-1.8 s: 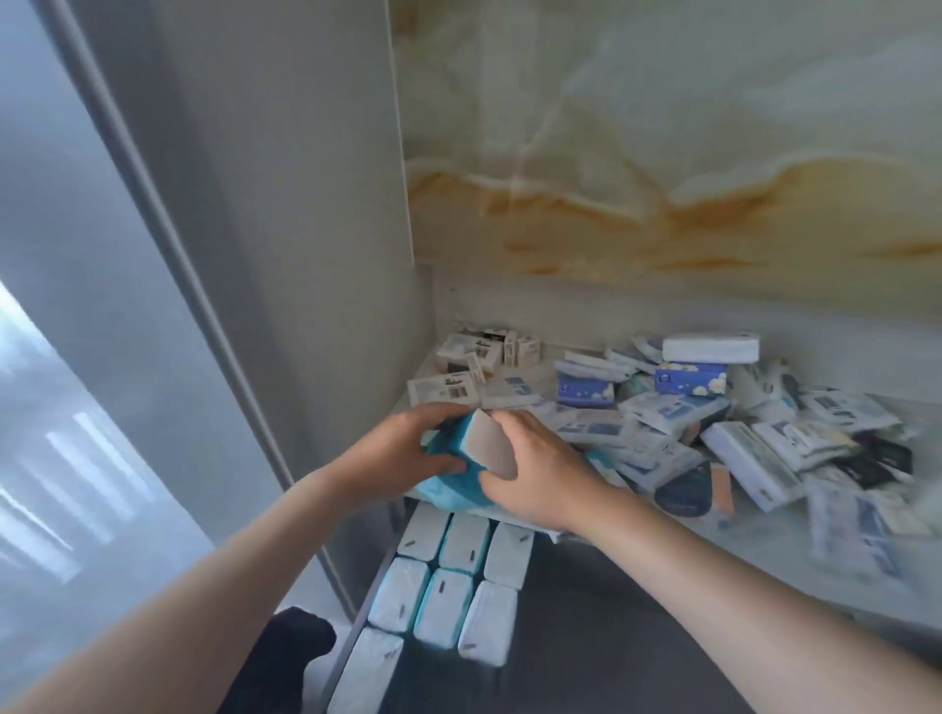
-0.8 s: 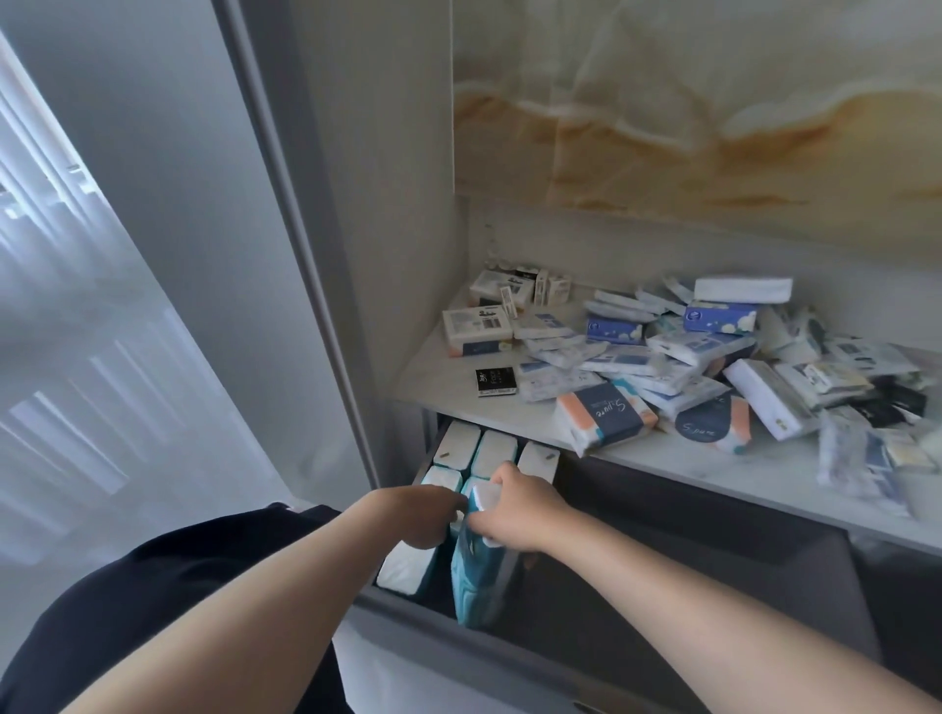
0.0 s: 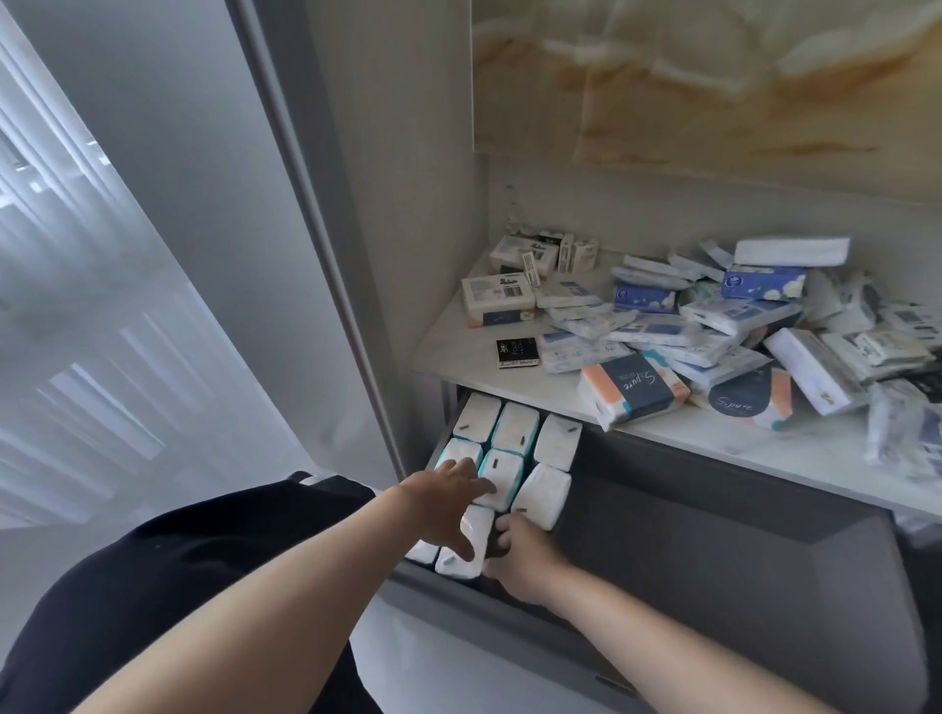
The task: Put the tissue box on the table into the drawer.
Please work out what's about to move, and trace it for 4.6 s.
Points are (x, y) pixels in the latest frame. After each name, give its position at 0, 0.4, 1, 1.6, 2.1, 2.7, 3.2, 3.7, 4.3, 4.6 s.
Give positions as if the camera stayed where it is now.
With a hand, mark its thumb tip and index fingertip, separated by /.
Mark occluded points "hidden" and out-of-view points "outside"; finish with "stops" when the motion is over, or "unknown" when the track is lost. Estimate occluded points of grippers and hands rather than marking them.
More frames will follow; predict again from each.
teal and white tissue pack: hidden hidden hidden hidden hidden (728, 301) (739, 316) (725, 279) (666, 282) (599, 348)
bright blue patterned tissue pack: (762, 284) (762, 284) (762, 284) (762, 284) (773, 285) (883, 294) (910, 307) (892, 307) (876, 314) (876, 314)
flat white and pale blue wipes pack: (740, 314) (740, 314) (740, 314) (740, 314) (749, 324) (760, 316) (773, 297) (755, 311) hidden hidden
left hand: (472, 553)/(494, 481) (503, 524)/(522, 457) (575, 442)/(572, 417) (719, 296)/(723, 284) (741, 310)/(750, 299) (701, 292)/(710, 284) (736, 337)/(730, 283) (708, 297)/(713, 248) (666, 267)/(640, 234) (573, 322)/(550, 323)
right hand: (486, 563)/(498, 527) (554, 499)/(567, 463) (613, 462)/(593, 450) (799, 339)/(766, 303) (792, 301)/(755, 264) (776, 337)/(775, 305) (786, 324)/(786, 286) (769, 333)/(756, 292) (679, 335)/(688, 252) (626, 388)/(625, 319)

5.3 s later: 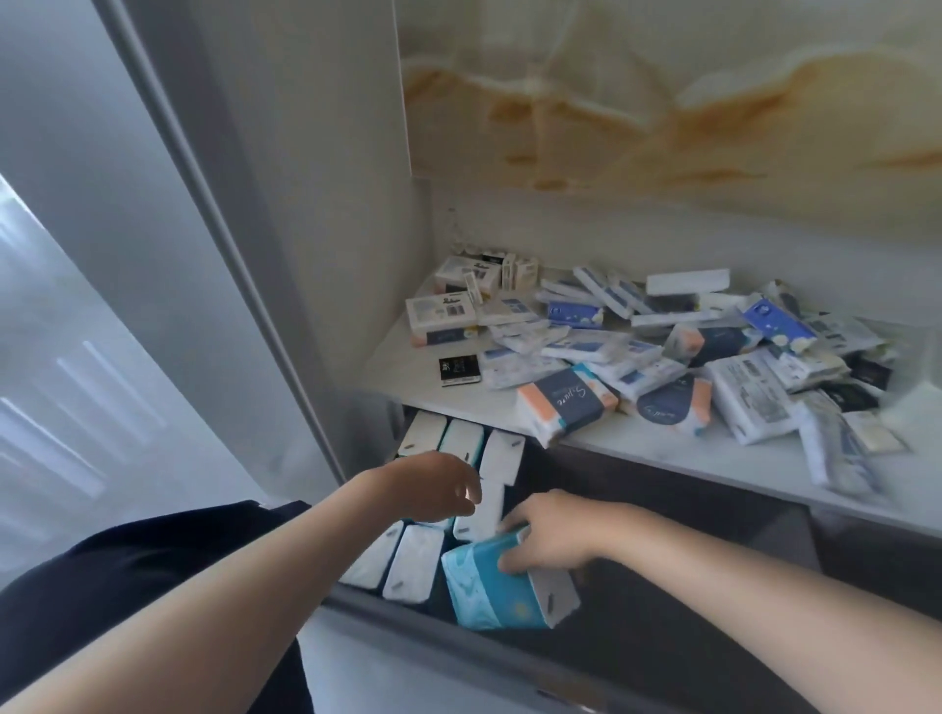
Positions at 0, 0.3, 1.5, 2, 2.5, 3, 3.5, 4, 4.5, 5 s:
teal and white tissue pack: (508, 583) (482, 591) (462, 578) stops
navy and peach S.pure tissue pack: (567, 402) (567, 402) (546, 402) (561, 413) (548, 484) (546, 494) (536, 480) stops
left hand: (473, 501)/(480, 498) (462, 543)/(471, 527) (525, 426)/(527, 400) (531, 448)/(547, 382) (540, 502)/(545, 453) (510, 479)/(516, 457) (510, 481)/(514, 452) (557, 434)/(560, 428) (643, 404)/(660, 369) (654, 430)/(674, 366)
right hand: (502, 561)/(505, 527) (465, 555)/(488, 563) (563, 439)/(557, 402) (562, 437)/(560, 389) (559, 511)/(575, 487) (558, 504)/(568, 483) (546, 500)/(556, 489) (624, 458)/(621, 465) (688, 434)/(688, 385) (705, 434)/(708, 395)

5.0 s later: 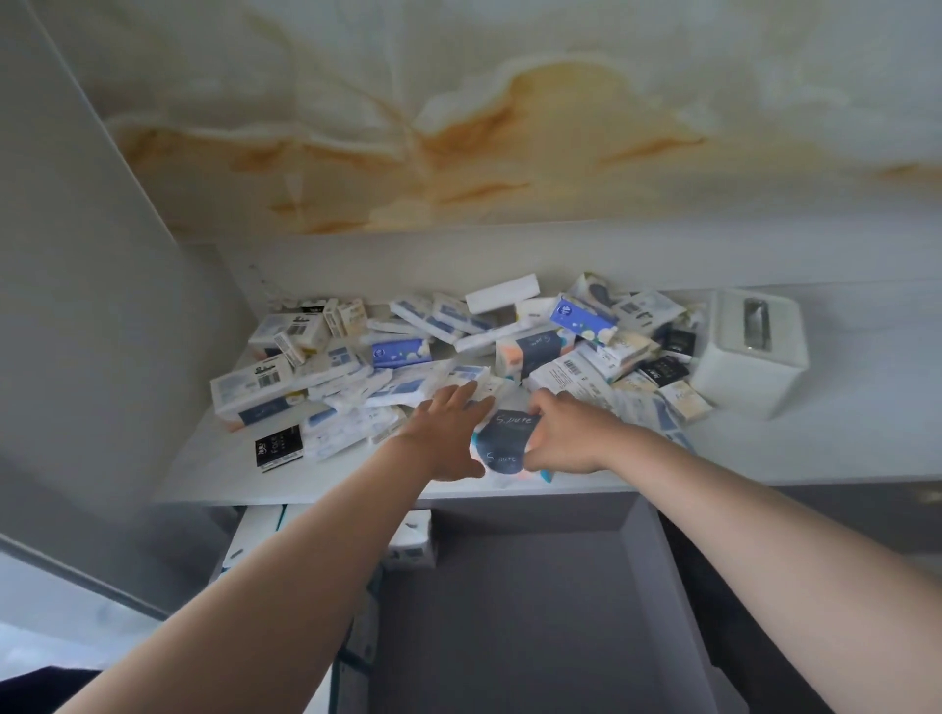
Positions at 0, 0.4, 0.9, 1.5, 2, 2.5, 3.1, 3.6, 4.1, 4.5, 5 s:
navy and peach S.pure tissue pack: (508, 439) (488, 461) (410, 587) (400, 565) stops
navy and peach S.pure tissue pack: (534, 349) (534, 349) (534, 349) (534, 349) (534, 349) (534, 349) (534, 349) (532, 351) (490, 333) (419, 412) (400, 567)
left hand: (483, 465)/(492, 391) (487, 488)/(472, 444) (361, 603)/(366, 527) (373, 587)/(388, 539) (376, 592)/(390, 544) (415, 526)/(421, 507) (510, 368)/(515, 342) (511, 350)/(504, 334) (454, 327)/(451, 303) (373, 407)/(383, 390) (342, 547)/(363, 511)
right hand: (522, 461)/(527, 414) (473, 432)/(502, 448) (426, 595)/(421, 555) (401, 581)/(429, 551) (402, 588)/(412, 560) (457, 546)/(448, 527) (564, 414)/(569, 352) (547, 389)/(552, 324) (512, 366)/(537, 294) (436, 437)/(446, 390) (416, 579)/(409, 533)

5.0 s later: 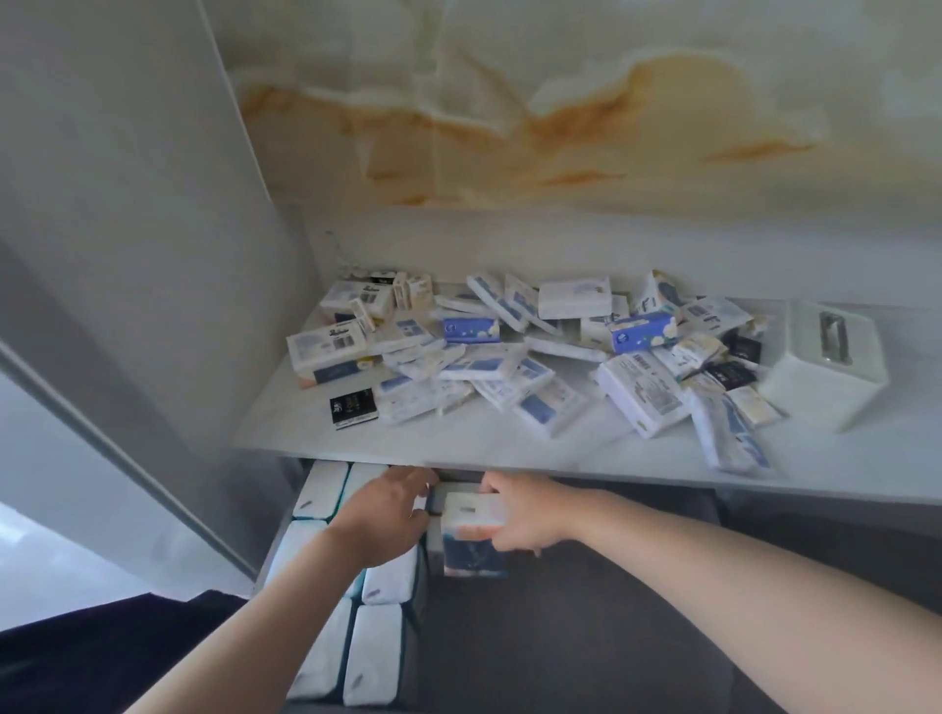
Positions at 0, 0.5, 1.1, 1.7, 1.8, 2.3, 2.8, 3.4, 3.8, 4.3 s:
navy and peach S.pure tissue pack: (474, 531) (462, 530) (461, 564) (452, 566) (454, 565) (456, 575) stops
navy and peach S.pure tissue pack: (330, 352) (330, 352) (330, 352) (330, 352) (330, 352) (330, 352) (324, 349) (321, 331) (366, 388) (441, 522)
left hand: (420, 506)/(438, 475) (421, 499)/(440, 486) (433, 534)/(449, 508) (440, 567)/(447, 533) (441, 567)/(448, 533) (364, 416)/(366, 407) (307, 374)/(292, 346) (293, 351)/(291, 296) (339, 410)/(332, 353) (429, 559)/(418, 511)
right hand: (494, 543)/(485, 500) (479, 536)/(474, 498) (481, 584)/(474, 544) (461, 595)/(456, 527) (463, 598)/(457, 530) (421, 433)/(406, 426) (360, 364)/(345, 326) (334, 370)/(341, 313) (388, 417)/(387, 380) (464, 539)/(459, 495)

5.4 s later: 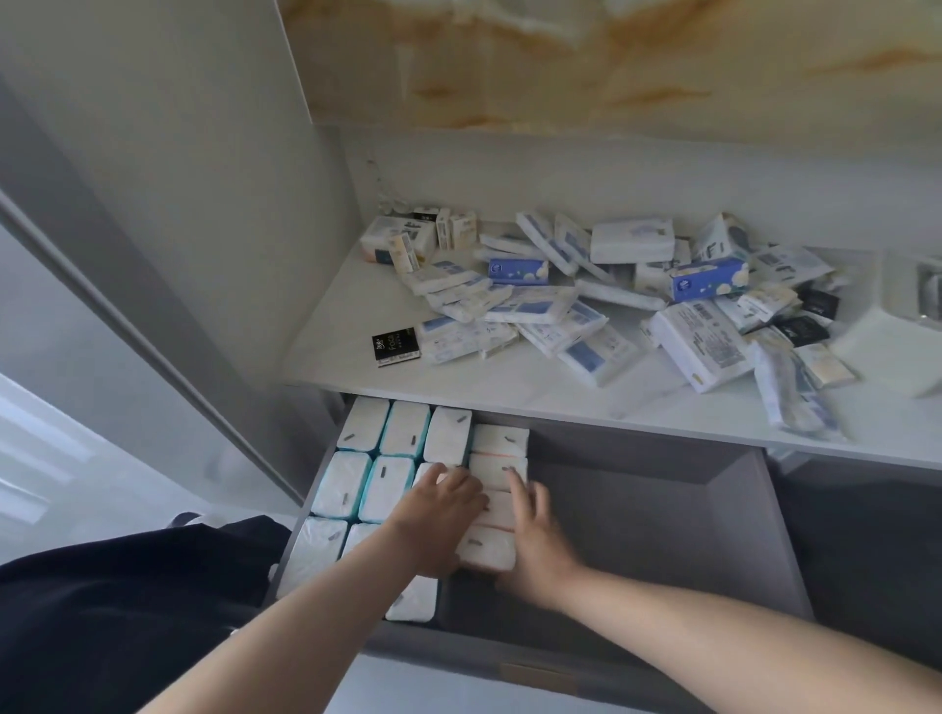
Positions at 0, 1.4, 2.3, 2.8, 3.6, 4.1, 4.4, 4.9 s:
white tissue pack with barcode: (397, 238) (397, 238) (392, 237) (404, 210) (526, 373) (545, 561) (515, 575) (486, 578)
left hand: (457, 548)/(479, 494) (423, 341)/(423, 318) (371, 257)/(383, 254) (407, 242)/(396, 188) (527, 428)/(514, 345) (462, 558)/(495, 545) (448, 554)/(477, 543) (457, 544)/(474, 515)
right hand: (493, 577)/(510, 470) (486, 344)/(467, 344) (402, 262)/(409, 244) (407, 241)/(408, 190) (531, 415)/(534, 320) (570, 575)/(523, 480) (555, 592)/(501, 503) (499, 632)/(475, 535)

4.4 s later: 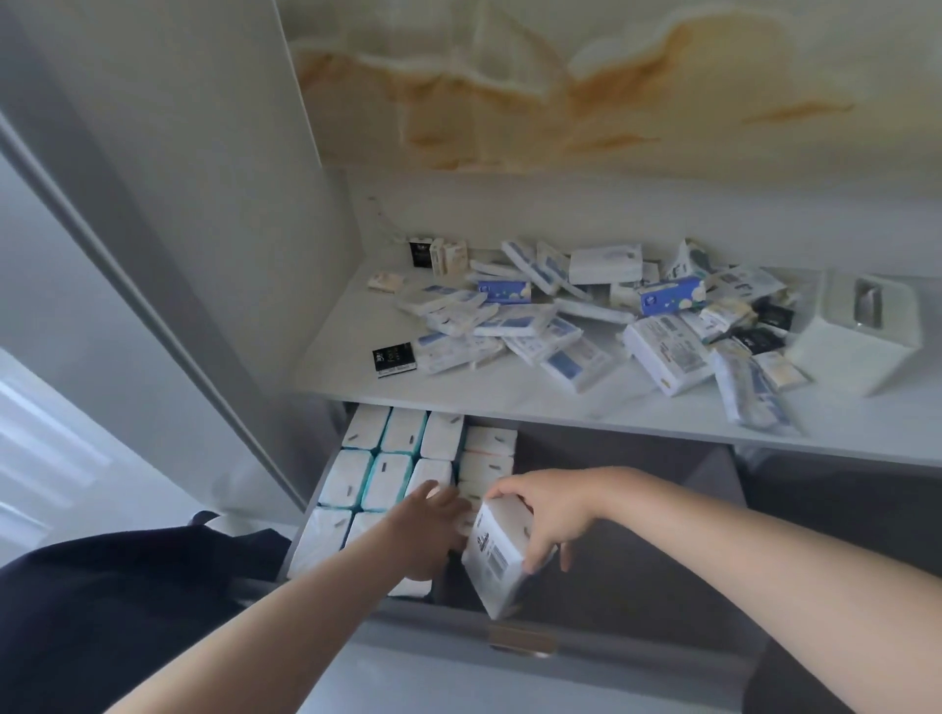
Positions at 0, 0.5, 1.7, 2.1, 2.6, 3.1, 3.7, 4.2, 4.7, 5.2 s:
white tissue pack with barcode: (500, 555) (474, 561) (452, 567) stops
navy and peach S.pure tissue pack: (689, 261) (689, 261) (689, 261) (689, 261) (689, 261) (689, 261) (689, 265) (688, 226) (612, 257) (513, 392)
left hand: (441, 546)/(469, 537) (449, 536)/(466, 511) (450, 554)/(462, 494) (455, 542)/(469, 472) (460, 511)/(463, 460) (599, 353)/(596, 339) (683, 267)/(678, 257) (707, 242)/(704, 215) (625, 238)/(607, 218) (486, 371)/(494, 359)
right hand: (535, 567)/(488, 493) (486, 608)/(465, 526) (444, 582)/(457, 560) (474, 521)/(478, 516) (496, 522)/(482, 471) (641, 341)/(626, 335) (699, 270)/(713, 259) (723, 258)/(719, 219) (660, 262)/(655, 226) (536, 388)/(537, 358)

